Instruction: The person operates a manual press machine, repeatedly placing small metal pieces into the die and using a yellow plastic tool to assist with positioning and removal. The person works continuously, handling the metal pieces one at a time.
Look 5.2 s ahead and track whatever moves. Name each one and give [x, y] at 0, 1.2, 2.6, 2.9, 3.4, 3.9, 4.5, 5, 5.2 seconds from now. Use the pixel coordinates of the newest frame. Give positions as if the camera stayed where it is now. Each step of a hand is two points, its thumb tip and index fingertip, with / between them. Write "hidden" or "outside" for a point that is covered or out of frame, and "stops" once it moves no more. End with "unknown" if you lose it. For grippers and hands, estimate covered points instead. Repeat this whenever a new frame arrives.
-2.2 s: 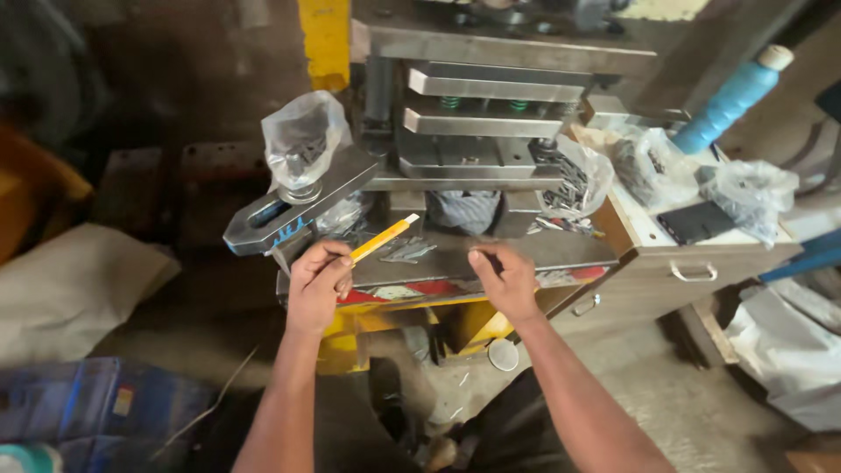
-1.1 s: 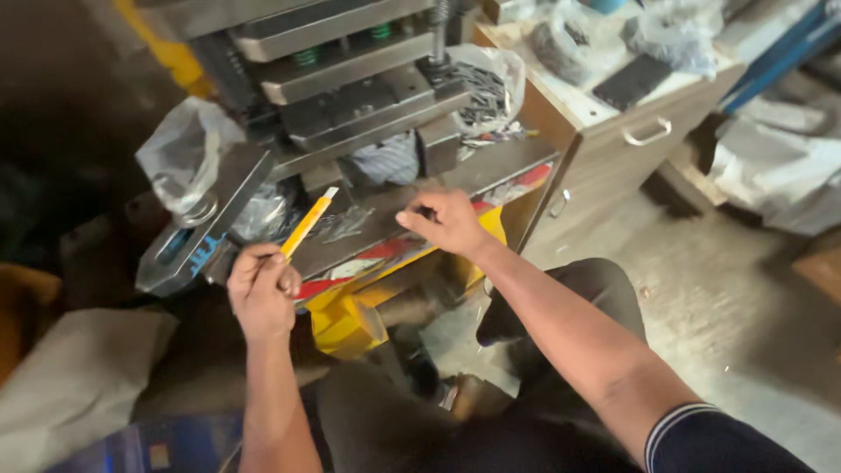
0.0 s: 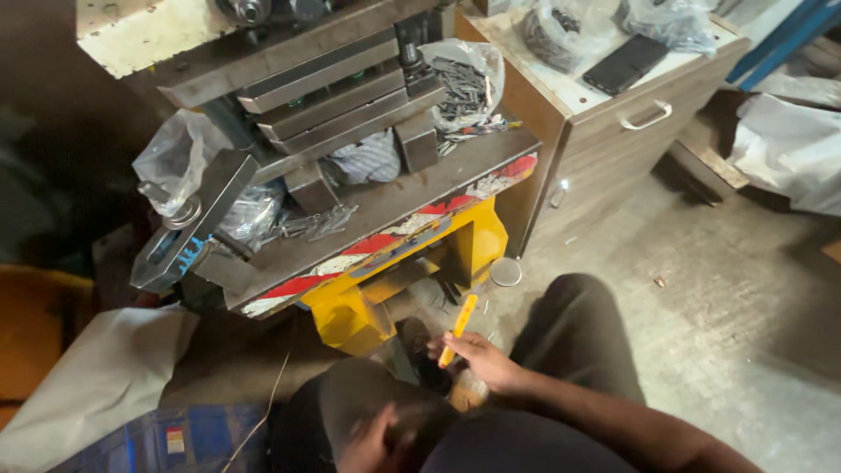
yellow plastic utility knife: [459, 330] [494, 312] [504, 322] [475, 329] [466, 354] [403, 286] [274, 146] [272, 139] [276, 148]
left hand: [417, 431]/[396, 389] [414, 435]/[400, 444] [469, 382]/[441, 379] [464, 385]/[441, 389] [473, 381]/[473, 372] [409, 320]/[397, 299] [250, 164]/[259, 162] [253, 157]/[256, 152] [257, 172]/[258, 166]
right hand: [438, 329]/[421, 342] [471, 318]/[456, 330] [480, 328]/[470, 339] [458, 342]/[456, 352] [458, 367]/[435, 349] [459, 333]/[437, 338] [457, 327]/[443, 335] stops

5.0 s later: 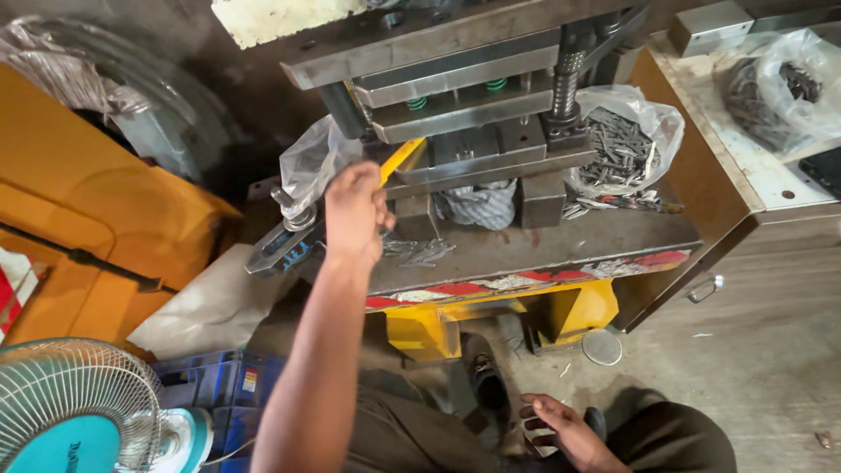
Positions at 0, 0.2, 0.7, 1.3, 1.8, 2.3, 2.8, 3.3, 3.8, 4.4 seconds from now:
yellow plastic utility knife: [398, 159] [399, 167] [402, 164] [414, 159] [413, 172] [481, 381] [475, 377] [473, 378] [466, 377] [463, 378]
left hand: [376, 173]/[380, 168] [376, 187]/[378, 181] [379, 185]/[383, 182] [395, 172]/[396, 170] [389, 198]/[391, 194] [476, 369]/[480, 367] [471, 362]/[476, 362] [473, 362]/[478, 365] [465, 358]/[470, 358] [463, 357]/[467, 355]
right hand: [528, 394]/[510, 392] [529, 395]/[511, 393] [528, 397]/[511, 392] [523, 397]/[507, 393] [535, 393]/[519, 389] [456, 213]/[464, 151] [464, 166]/[486, 100] [457, 177]/[474, 103] [403, 177]/[399, 172] [422, 174]/[415, 159]

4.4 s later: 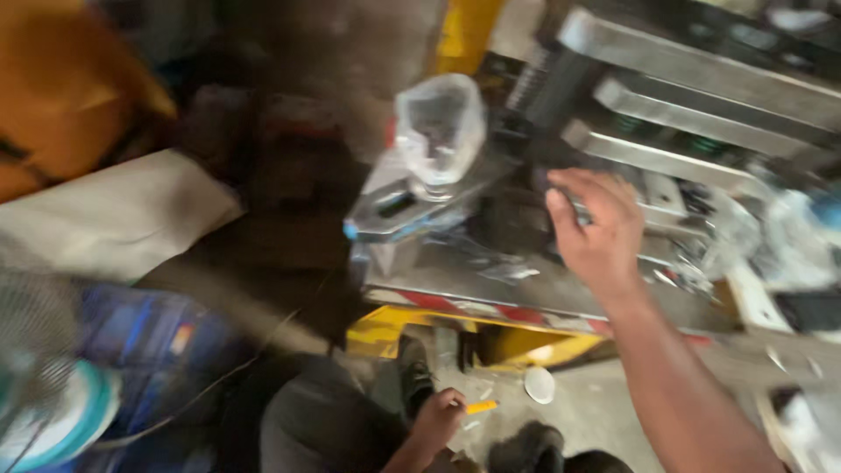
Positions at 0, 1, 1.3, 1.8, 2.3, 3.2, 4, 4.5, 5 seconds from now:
right hand: [552, 195]/[556, 177] [565, 208]/[600, 197] [566, 217]/[589, 164] [574, 215]/[592, 173] [564, 190]/[599, 163] [590, 218]/[605, 171] [554, 182]/[561, 177] [551, 221]/[570, 151] [556, 205]/[570, 140]

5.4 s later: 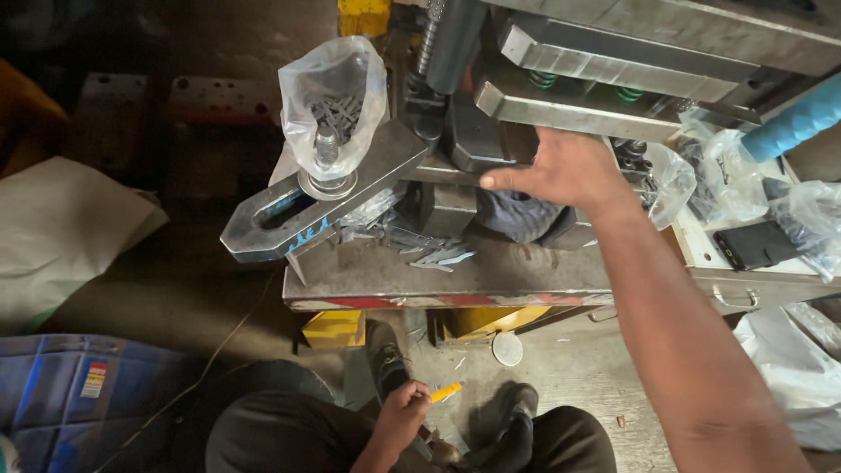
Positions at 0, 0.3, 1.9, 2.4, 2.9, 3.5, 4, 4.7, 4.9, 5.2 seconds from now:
left hand: [442, 380]/[444, 381] [436, 383]/[439, 386] [434, 389]/[433, 382] [428, 368]/[431, 361] [423, 386]/[432, 377] [452, 386]/[456, 379] [448, 383]/[451, 375] [449, 384]/[452, 377] [450, 384]/[453, 378] [461, 383]/[463, 374]
right hand: [486, 188]/[517, 98] [493, 174]/[510, 123] [454, 298]/[465, 273] unknown

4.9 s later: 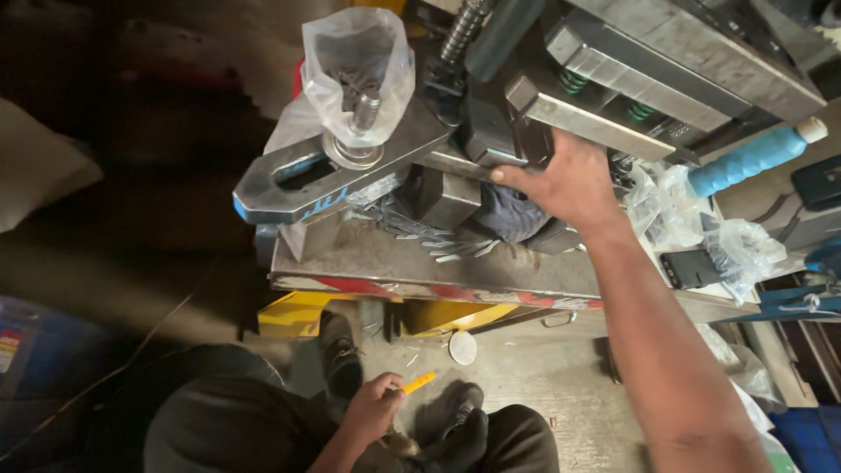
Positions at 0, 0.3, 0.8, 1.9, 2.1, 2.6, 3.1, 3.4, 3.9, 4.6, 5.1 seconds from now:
yellow plastic utility knife: [418, 384] [424, 384] [434, 325] [501, 142] [493, 138] [498, 136] [531, 153] [506, 221] [404, 390] [409, 396] [408, 397]
left hand: [416, 381]/[419, 376] [429, 381]/[430, 372] [401, 343]/[408, 331] [476, 140]/[479, 136] [470, 137]/[473, 131] [483, 131]/[478, 137] [506, 156]/[508, 149] [463, 237]/[466, 232] [394, 379]/[398, 374] [398, 389]/[403, 386] [399, 388]/[403, 385]
right hand: [493, 178]/[537, 107] [484, 184]/[527, 100] [523, 259]/[533, 240] [529, 272]/[532, 257] [530, 272]/[534, 259] [524, 272]/[529, 255] [523, 268]/[529, 253] [525, 268]/[531, 252] [523, 201]/[573, 143] [521, 165]/[570, 119] [548, 199]/[584, 155]

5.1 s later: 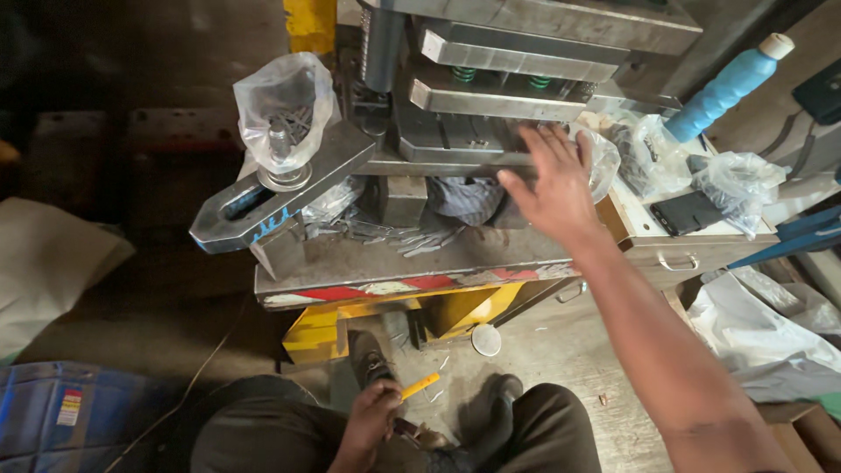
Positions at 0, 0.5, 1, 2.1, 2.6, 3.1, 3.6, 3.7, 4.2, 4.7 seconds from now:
yellow plastic utility knife: [418, 386] [417, 388] [421, 389] [420, 383] [425, 372] [419, 366] stops
left hand: [407, 379]/[412, 376] [411, 376]/[416, 373] [412, 382]/[416, 377] [410, 375]/[416, 374] [406, 375]/[412, 372] [405, 366]/[410, 360] [410, 366]/[413, 360] stops
right hand: [501, 175]/[524, 127] [545, 167]/[549, 158] [622, 188]/[631, 179] [461, 166]/[498, 98] [466, 172]/[495, 100] [461, 171]/[496, 98] [493, 169]/[501, 135] [507, 164]/[504, 147] [523, 155]/[526, 142] [489, 169]/[521, 112]

